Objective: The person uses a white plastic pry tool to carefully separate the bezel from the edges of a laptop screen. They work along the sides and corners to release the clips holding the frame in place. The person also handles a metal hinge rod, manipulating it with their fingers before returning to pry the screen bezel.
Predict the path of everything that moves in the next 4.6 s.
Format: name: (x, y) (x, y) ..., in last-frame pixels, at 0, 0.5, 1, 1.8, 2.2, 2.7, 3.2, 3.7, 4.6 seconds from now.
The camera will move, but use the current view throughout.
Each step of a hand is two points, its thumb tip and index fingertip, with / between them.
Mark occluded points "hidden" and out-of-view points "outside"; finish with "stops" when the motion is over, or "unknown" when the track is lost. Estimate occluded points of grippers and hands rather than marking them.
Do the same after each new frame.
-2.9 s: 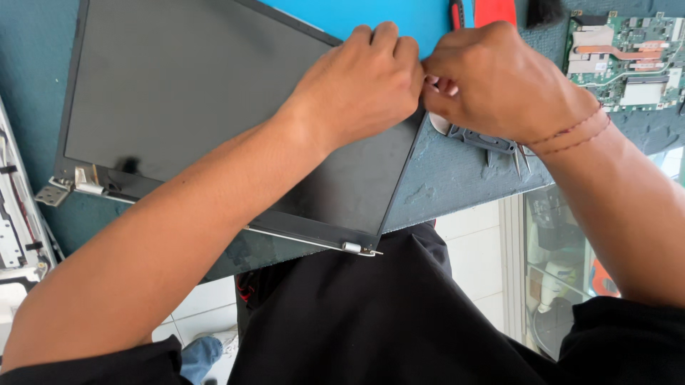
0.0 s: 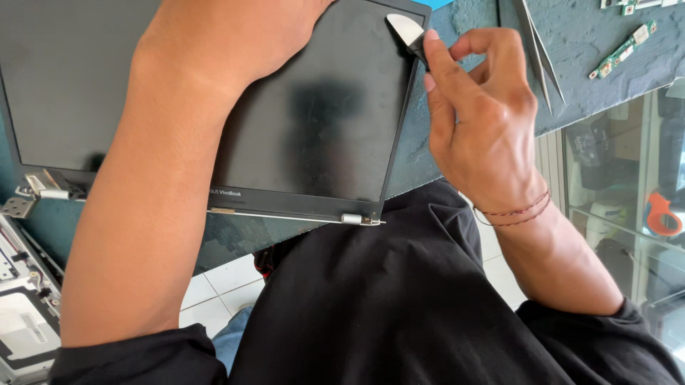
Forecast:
laptop screen with black bezel: hidden hidden (201, 80) (202, 86) (212, 86) (220, 90) (224, 90) (228, 87) (231, 81)
pry tool with white blade and black handle: (426, 51) (404, 48) (387, 42) (415, 55) (408, 54) (418, 56) (413, 52) (407, 49) (387, 26)
right hand: (437, 67)/(428, 35) (413, 67)/(407, 32) (397, 59)/(391, 21) (425, 72)/(420, 38) (420, 73)/(419, 33) (426, 79)/(432, 32) (424, 71)/(428, 28) (413, 74)/(424, 26) (392, 42)/(389, 7)

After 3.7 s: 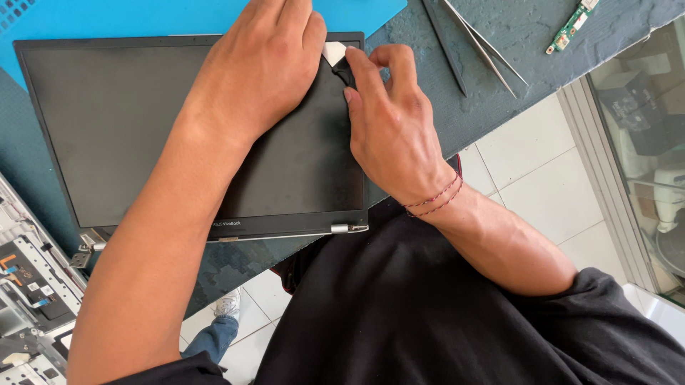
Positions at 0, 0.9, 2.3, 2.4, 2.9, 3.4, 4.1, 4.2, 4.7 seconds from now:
laptop screen with black bezel: (205, 139) (202, 135) (194, 134) (191, 133) (190, 137) (192, 138) (183, 135) stops
pry tool with white blade and black handle: (346, 74) (323, 59) (298, 57) (292, 57) (284, 53) (258, 54) (235, 51) (234, 53) (230, 55)
left hand: (285, 28)/(290, 56) (266, 34)/(306, 24) (260, 40)/(301, 30) (264, 35)/(298, 38) (236, 49)/(293, 34) (153, 34)/(208, 7) (170, 63)/(209, 36) (170, 63)/(209, 34) (187, 53)/(212, 43)
right hand: (358, 93)/(350, 53) (331, 71)/(319, 45) (309, 76)/(284, 45) (305, 76)/(278, 49) (282, 65)/(266, 53) (259, 66)/(252, 43) (236, 54)/(233, 46) (230, 52)/(236, 56) (246, 67)/(227, 53)

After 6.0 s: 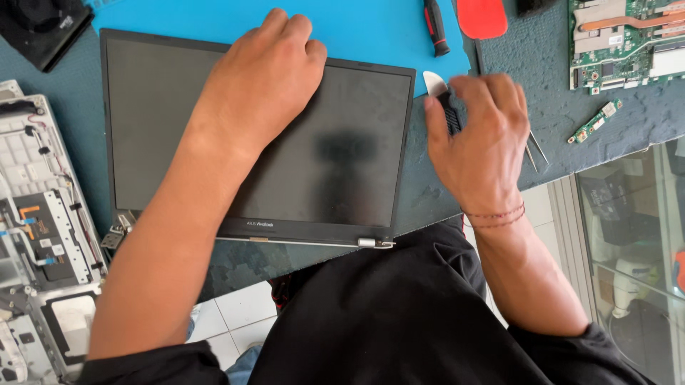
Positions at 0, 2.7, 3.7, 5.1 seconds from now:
laptop screen with black bezel: (257, 144) (252, 143) (249, 121) (167, 139)
left hand: (269, 71)/(281, 80) (273, 48)/(269, 63) (281, 29)/(269, 32) (370, 92)/(290, 115)
right hand: (431, 97)/(448, 82) (350, 48)/(368, 48) (357, 57)/(367, 44) (451, 88)/(473, 97)

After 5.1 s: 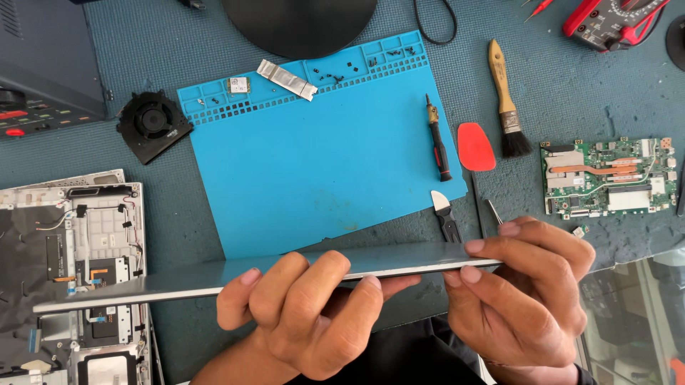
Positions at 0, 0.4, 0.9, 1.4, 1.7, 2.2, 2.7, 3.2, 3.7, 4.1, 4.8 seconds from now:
laptop screen with black bezel: (276, 280) (276, 284) (273, 281) (273, 282) (274, 281) (286, 275) (281, 285) (288, 295) (273, 303) (278, 295) (284, 286)
left hand: (411, 278)/(365, 288) (409, 281)/(366, 295) (409, 281)/(376, 289) (410, 284)/(380, 286) (413, 283)/(379, 286) (388, 279)/(349, 280) (318, 301)/(326, 308) (341, 321)/(349, 312) (346, 328)/(372, 314) (379, 297)/(407, 299) (395, 266)/(423, 279)
right hand: (456, 268)/(470, 277) (459, 271)/(466, 287) (455, 265)/(460, 277) (444, 261)/(454, 275) (433, 258)/(453, 274) (404, 267)/(398, 272) (362, 287)/(353, 280) (388, 283)/(386, 301) (418, 304)/(426, 316) (442, 290)/(440, 298) (472, 256)/(479, 278)

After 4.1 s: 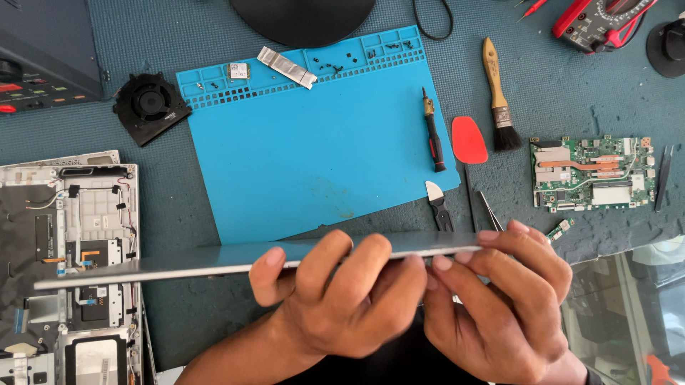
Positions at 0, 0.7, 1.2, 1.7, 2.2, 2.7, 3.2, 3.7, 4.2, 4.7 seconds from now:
laptop screen with black bezel: (284, 260) (290, 250) (290, 258) (297, 265) (300, 267) (303, 258) (307, 260) (311, 262) (322, 260) (328, 266)
left hand: (383, 261)/(410, 263) (398, 232)/(424, 246) (432, 250)/(442, 253) (419, 267)/(442, 266) (422, 279)/(440, 275) (469, 267)/(463, 261) (464, 254)/(472, 256) (469, 256)/(476, 260) (463, 256)/(473, 261) (500, 273)/(501, 272)
right hand: (442, 258)/(440, 266) (471, 225)/(478, 245) (480, 238)/(480, 247) (502, 253)/(532, 266) (506, 268)/(532, 275) (513, 250)/(529, 257) (524, 250)/(529, 254) (527, 254)/(556, 259) (540, 251)/(556, 260) (541, 266)/(556, 273)

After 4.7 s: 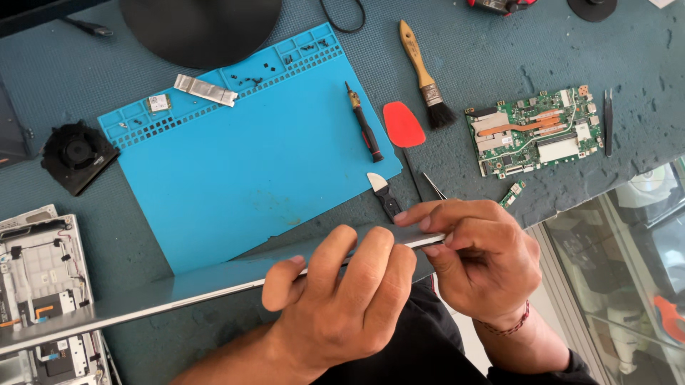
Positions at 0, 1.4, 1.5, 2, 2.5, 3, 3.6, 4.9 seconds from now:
laptop screen with black bezel: (216, 283) (232, 292) (224, 277) (221, 249) (219, 280) (209, 286) (207, 286) (188, 281)
pry tool with white blade and black handle: (384, 197) (384, 197) (384, 197) (391, 197) (486, 231) (465, 233) (469, 223) (440, 216)
left hand: (387, 258)/(398, 256) (396, 279)/(401, 271) (402, 245)/(396, 246) (392, 199)/(379, 204) (400, 238)/(393, 243) (393, 242)/(393, 247) (408, 238)/(394, 247) (406, 219)/(387, 230)
right hand: (437, 242)/(455, 246) (461, 251)/(472, 259) (454, 217)/(466, 235) (391, 205)/(411, 214) (472, 224)/(476, 202) (477, 215)/(444, 228) (480, 193)/(463, 219) (482, 180)/(462, 206)

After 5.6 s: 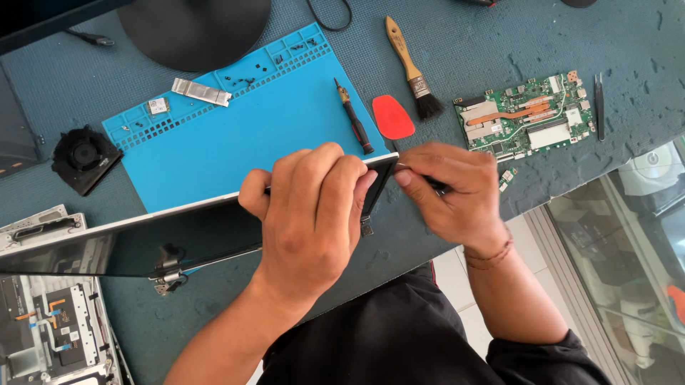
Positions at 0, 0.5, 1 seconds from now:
laptop screen with black bezel: (190, 233) (205, 229) (210, 221)

